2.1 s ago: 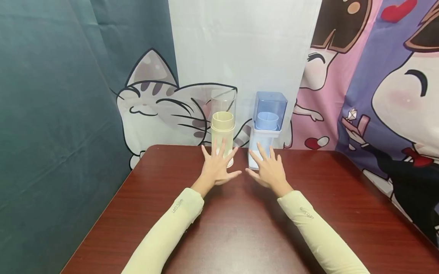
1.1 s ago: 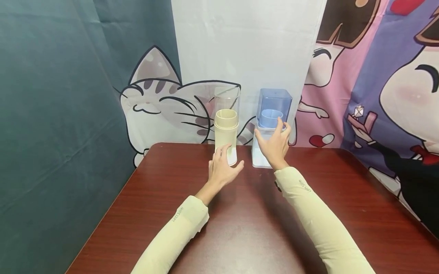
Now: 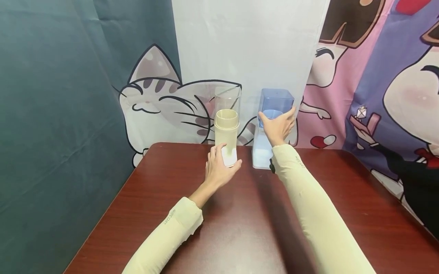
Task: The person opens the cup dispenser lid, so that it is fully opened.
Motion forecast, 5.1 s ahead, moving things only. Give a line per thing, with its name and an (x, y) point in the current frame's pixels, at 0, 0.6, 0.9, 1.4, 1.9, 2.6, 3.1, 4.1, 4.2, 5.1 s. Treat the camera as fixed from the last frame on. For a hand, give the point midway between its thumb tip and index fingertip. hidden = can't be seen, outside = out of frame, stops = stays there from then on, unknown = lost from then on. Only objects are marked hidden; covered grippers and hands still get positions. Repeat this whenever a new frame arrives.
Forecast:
translucent blue dispenser lid: (276, 108) (276, 108) (276, 109) (276, 113) (275, 118) (274, 128) (270, 137) (268, 146) stops
pale blue cup dispenser base: (265, 140) (264, 140) (265, 142) (266, 144) (265, 150) (265, 164) (261, 175) (261, 185) stops
left hand: (233, 152) (233, 151) (234, 152) (235, 154) (237, 161) (240, 166) (241, 169) (244, 165) (245, 165) (249, 166)
right hand: (278, 108) (277, 109) (278, 110) (279, 113) (281, 118) (283, 131) (283, 140) (283, 147) (283, 147) (281, 142)

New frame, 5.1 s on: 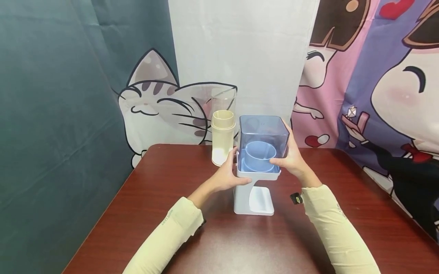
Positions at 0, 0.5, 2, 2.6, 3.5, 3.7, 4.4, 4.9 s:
translucent blue dispenser lid: (263, 144) (262, 144) (263, 142) (263, 143) (267, 138) (268, 136) (276, 131) (285, 132)
right hand: (274, 139) (267, 144) (270, 141) (269, 145) (274, 137) (278, 135) (288, 129) (297, 130)

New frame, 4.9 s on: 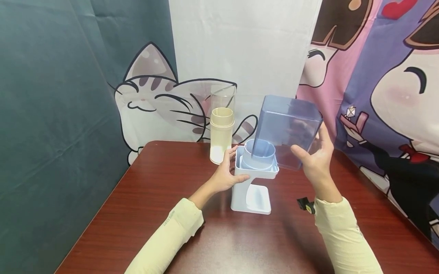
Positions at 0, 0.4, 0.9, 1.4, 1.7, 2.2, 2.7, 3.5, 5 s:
translucent blue dispenser lid: (287, 131) (295, 138) (303, 144) (305, 152) (301, 157) (297, 163) (292, 169) (290, 171) (274, 172)
pale blue cup dispenser base: (253, 177) (250, 173) (249, 172) (248, 169) (248, 168) (248, 166) (249, 163) (251, 157) (255, 142)
left hand: (242, 161) (240, 157) (238, 157) (236, 152) (236, 149) (234, 148) (242, 146) (248, 142) (250, 129)
right hand: (299, 130) (307, 135) (314, 144) (318, 152) (317, 156) (313, 160) (309, 166) (305, 167) (291, 165)

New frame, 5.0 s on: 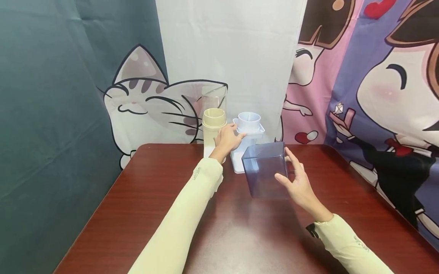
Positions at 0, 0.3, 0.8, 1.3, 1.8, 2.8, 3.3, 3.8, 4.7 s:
translucent blue dispenser lid: (265, 170) (269, 170) (266, 172) (263, 169) (262, 168) (258, 166) (256, 162) (254, 161) (248, 161)
pale blue cup dispenser base: (247, 141) (249, 139) (249, 136) (250, 136) (251, 134) (248, 131) stops
left hand: (241, 128) (242, 127) (243, 126) (243, 124) (242, 123) (235, 139) (227, 142) (225, 145) (221, 147)
right hand: (282, 162) (279, 163) (273, 166) (270, 163) (269, 165) (267, 163) (267, 160) (265, 159) (263, 156)

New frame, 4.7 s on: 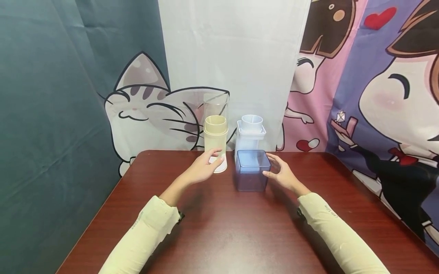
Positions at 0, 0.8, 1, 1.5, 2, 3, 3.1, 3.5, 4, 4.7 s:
translucent blue dispenser lid: (253, 170) (247, 177) stops
cream cup dispenser with clear lid: (215, 133) (215, 133) (215, 133) (215, 133) (215, 133) (215, 135) (215, 135) (215, 136) (212, 137) (209, 144)
left hand: (222, 154) (207, 149) (203, 147) (201, 146) (203, 149) (200, 155) (200, 155) (200, 158) (198, 159) (194, 157)
right hand: (265, 163) (262, 141) (254, 136) (234, 123) (222, 113) (210, 107) (210, 108) (211, 108) (210, 109) (213, 116)

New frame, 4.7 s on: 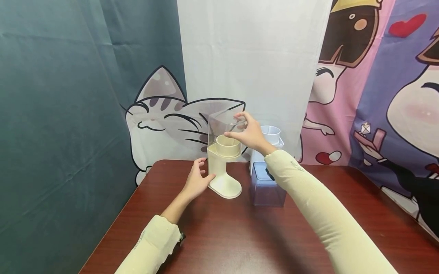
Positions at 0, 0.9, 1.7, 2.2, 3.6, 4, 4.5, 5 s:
cream cup dispenser with clear lid: (225, 153) (224, 169) (224, 174) (223, 170) stops
left hand: (209, 166) (215, 165) (214, 172) (213, 166) (217, 165) stops
right hand: (230, 125) (234, 138) (228, 144) (229, 139) stops

